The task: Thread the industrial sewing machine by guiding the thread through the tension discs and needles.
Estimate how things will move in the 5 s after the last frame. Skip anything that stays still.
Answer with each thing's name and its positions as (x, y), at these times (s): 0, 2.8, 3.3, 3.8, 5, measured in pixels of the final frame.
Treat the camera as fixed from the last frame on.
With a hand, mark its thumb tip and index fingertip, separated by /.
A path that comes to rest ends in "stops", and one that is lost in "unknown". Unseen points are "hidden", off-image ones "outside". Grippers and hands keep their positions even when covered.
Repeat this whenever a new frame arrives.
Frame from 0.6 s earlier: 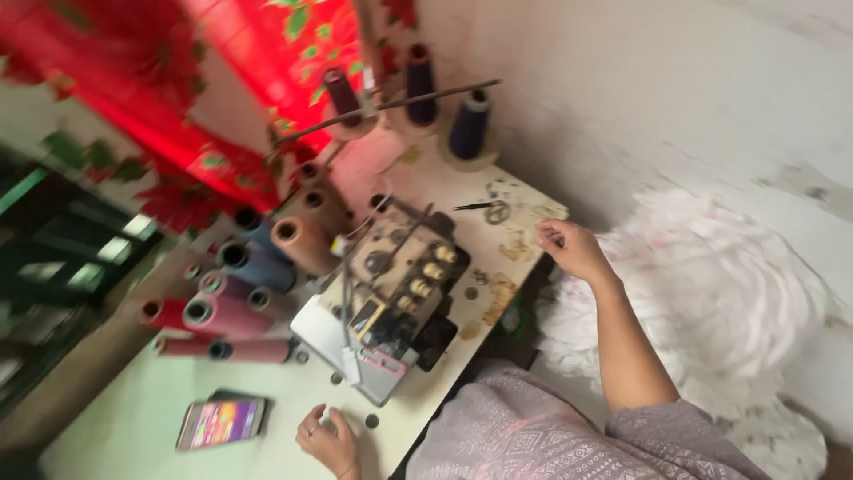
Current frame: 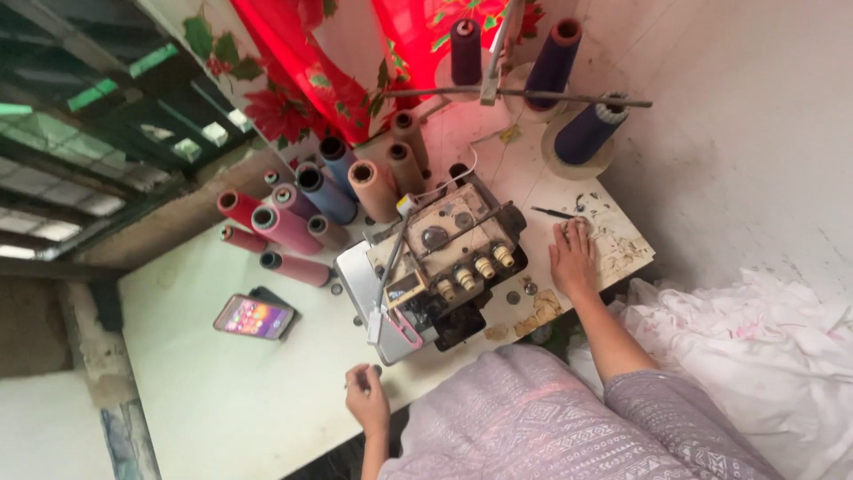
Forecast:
small navy thread cone: (465, 53) (465, 53) (465, 53) (458, 50) (591, 289)
pink thread snips: hidden (593, 17) (477, 9) outside hidden
right hand: (551, 244)/(556, 223) (571, 13)/(587, 22) (465, 16)/(493, 11) (441, 1)/outside (590, 290)/(626, 284)

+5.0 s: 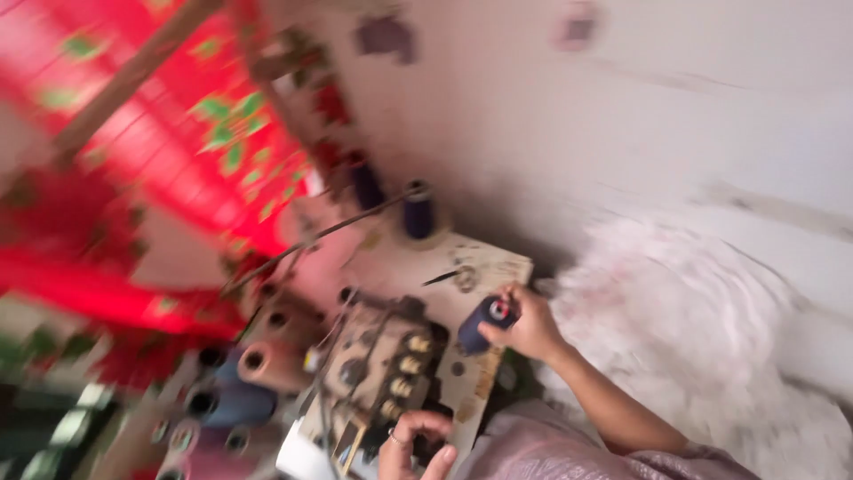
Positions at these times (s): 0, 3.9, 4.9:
small navy thread cone: (485, 324) hidden outside
navy thread cone with grey core: (418, 211) (642, 284) outside
left hand: (455, 446)/(447, 431) (510, 441)/(492, 411) outside
right hand: (484, 326)/(503, 303) (637, 315)/(681, 255) outside

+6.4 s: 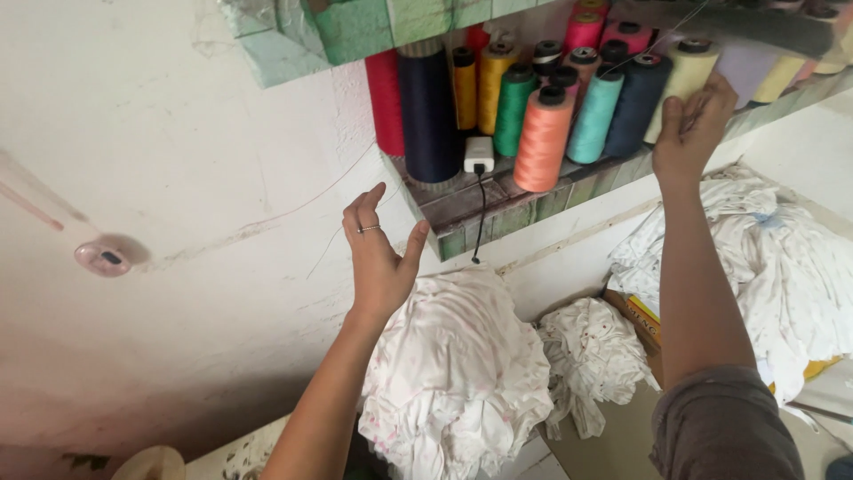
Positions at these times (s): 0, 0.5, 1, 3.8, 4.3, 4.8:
navy thread cone with red core: outside outside outside (421, 211) hidden hidden
cream thread cone: (681, 88) (679, 97) (676, 116) hidden hidden hidden
left hand: (422, 224)/(380, 188) (376, 333)/(338, 284) (355, 398)/(324, 350) unknown
right hand: (679, 93)/(700, 77) (669, 109)/(715, 91) (510, 173)/(537, 190) (417, 205)/(499, 155) unknown

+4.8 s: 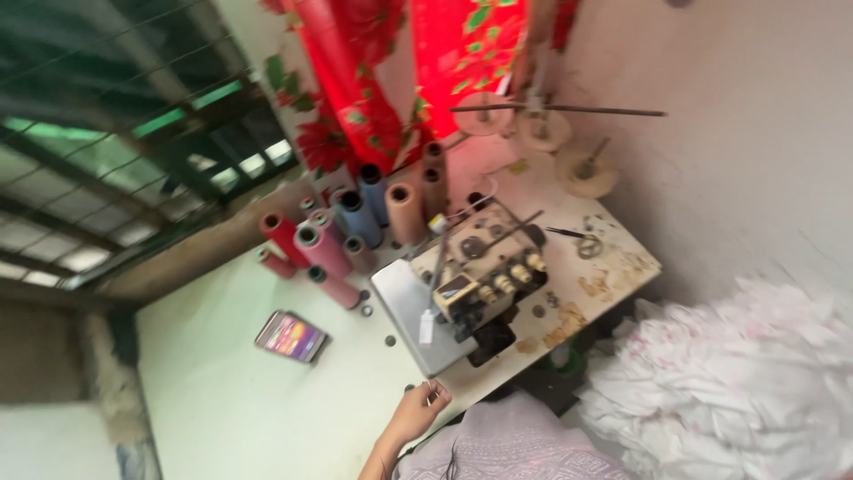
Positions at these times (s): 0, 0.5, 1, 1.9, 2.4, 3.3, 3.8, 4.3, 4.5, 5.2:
slim pink thread cone: (335, 287) (335, 287) (327, 288) (292, 392) (221, 453) outside outside outside (283, 464) (308, 436)
pink thread snips: (432, 392) (587, 280) (577, 281) (592, 292) stops
left hand: (448, 395)/(443, 402) (337, 338)/(332, 338) (335, 286)/(323, 293) (247, 384)/(283, 336) (252, 469)/(187, 455) outside outside outside/(204, 464) (302, 459)/(282, 424) (321, 419)/(298, 373)
right hand: (783, 308)/(829, 303) (576, 288)/(589, 272) (558, 290)/(557, 289) (354, 363)/(354, 369) (323, 445)/(323, 443) (359, 392)/(362, 399) (370, 410)/(369, 410) outside/(349, 467) (361, 451)/(353, 463) (358, 365)/(365, 361)

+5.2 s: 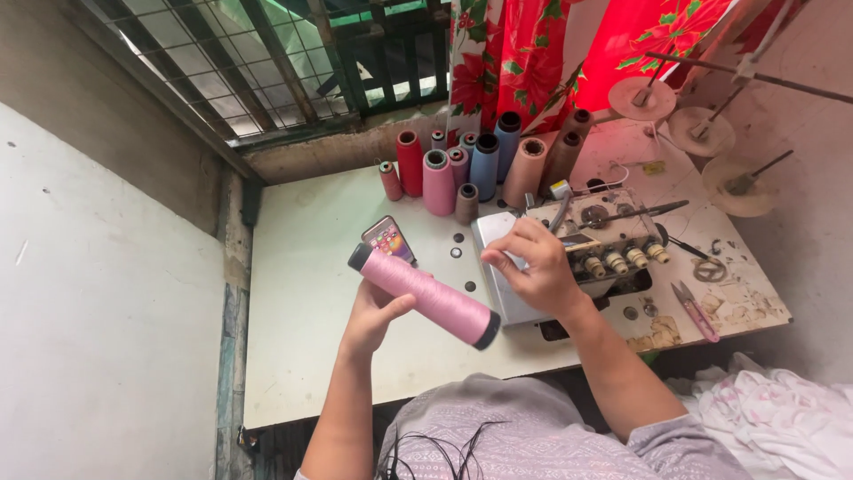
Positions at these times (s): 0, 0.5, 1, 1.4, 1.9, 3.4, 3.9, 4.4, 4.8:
slim pink thread cone: (424, 296) (444, 293) (469, 281) (562, 314) outside (824, 59) outside stops
left hand: (423, 300)/(409, 259) (449, 304)/(441, 278) (453, 290)/(442, 268) (556, 335)/(552, 299) (507, 242)/(504, 241) (621, 163)/(620, 152) outside outside outside
right hand: (482, 256)/(486, 258) (475, 347)/(478, 350) (485, 333)/(489, 336) (535, 326)/(557, 293) outside (768, 72)/(784, 57) (826, 13)/(822, 28) outside outside

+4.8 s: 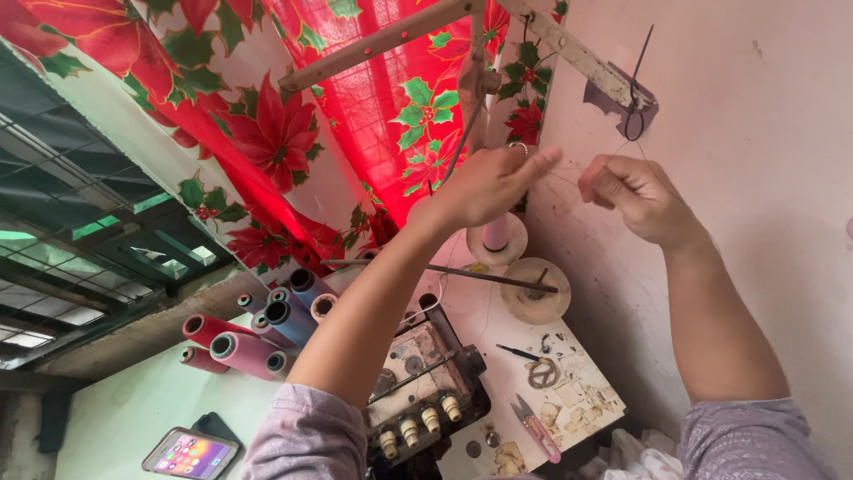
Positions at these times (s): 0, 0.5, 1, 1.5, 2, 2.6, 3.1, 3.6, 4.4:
left hand: (560, 164)/(525, 191) (538, 159)/(511, 180) (529, 164)/(504, 177) (537, 168)/(526, 175) (512, 169)/(501, 173) (506, 177)/(504, 166) (490, 182)/(498, 146) (516, 179)/(506, 172) (140, 309)/(128, 293)
right hand: (591, 169)/(582, 203) (577, 179)/(571, 159) (559, 154)/(557, 158) (544, 129)/(540, 142) (519, 180)/(519, 180) (510, 163)/(506, 155) (539, 147)/(539, 145) (536, 149)/(537, 148) (556, 263)/(545, 234)

